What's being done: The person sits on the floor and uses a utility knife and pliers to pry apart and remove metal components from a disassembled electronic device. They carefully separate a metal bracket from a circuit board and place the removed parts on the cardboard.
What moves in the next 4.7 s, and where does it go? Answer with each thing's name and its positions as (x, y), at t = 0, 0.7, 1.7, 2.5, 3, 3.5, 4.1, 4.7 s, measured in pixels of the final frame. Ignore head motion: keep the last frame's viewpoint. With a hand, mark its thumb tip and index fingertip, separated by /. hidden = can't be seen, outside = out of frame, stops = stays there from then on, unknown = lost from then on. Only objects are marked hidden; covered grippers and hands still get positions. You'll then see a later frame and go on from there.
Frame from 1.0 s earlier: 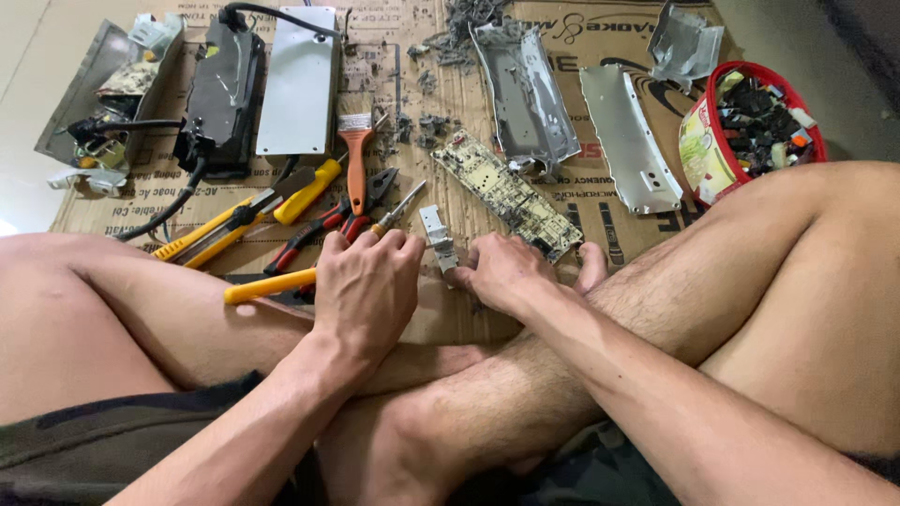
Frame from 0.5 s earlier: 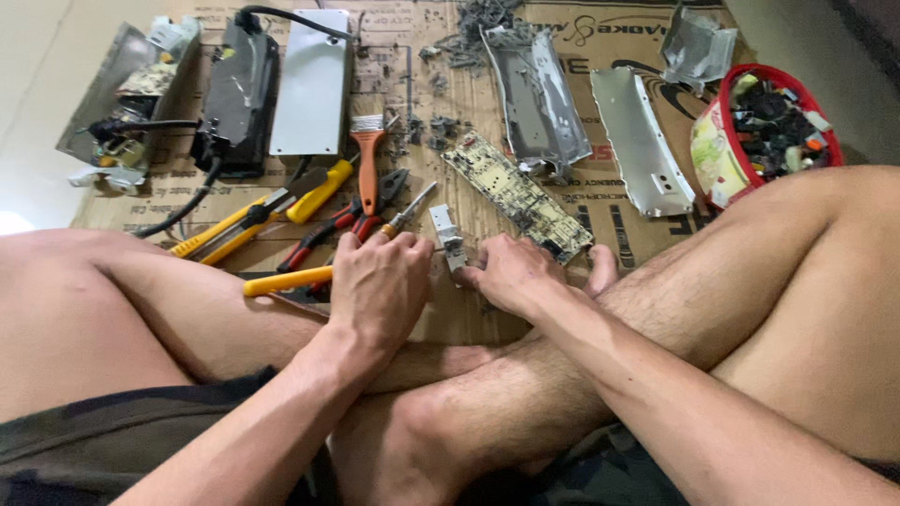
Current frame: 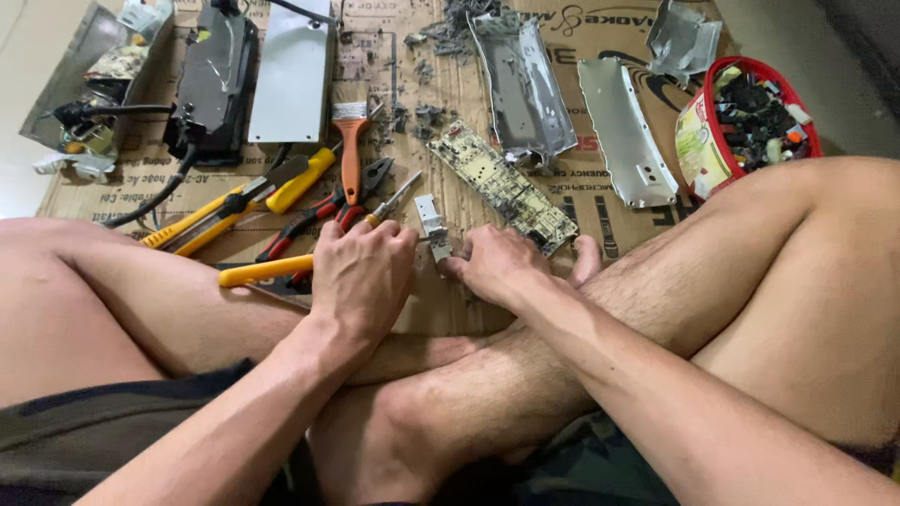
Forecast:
left hand: (400, 262)/(405, 257) (414, 276)/(413, 269) (404, 261)/(410, 251) (405, 263)/(416, 259) (412, 268)/(416, 255) (419, 269)/(415, 262) (422, 276)/(417, 265) (410, 264)/(407, 260)
right hand: (447, 270)/(459, 280) (441, 279)/(454, 279) (438, 280)/(464, 259) (438, 282)/(467, 269) (442, 281)/(470, 268) (446, 278)/(469, 269) (443, 279)/(464, 278) (444, 276)/(464, 275)

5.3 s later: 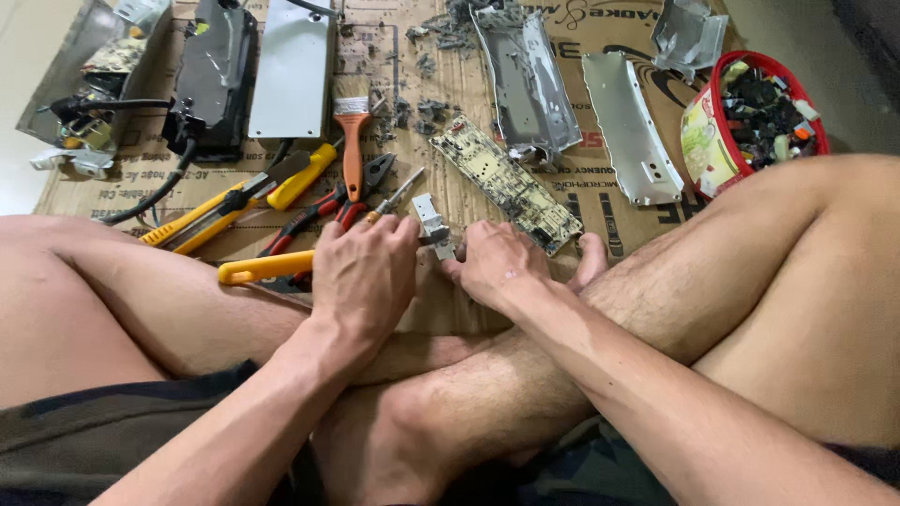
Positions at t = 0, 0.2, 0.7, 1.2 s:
left hand: (403, 253)/(407, 247) (405, 257)/(408, 251) (405, 253)/(402, 247) (418, 268)/(413, 265)

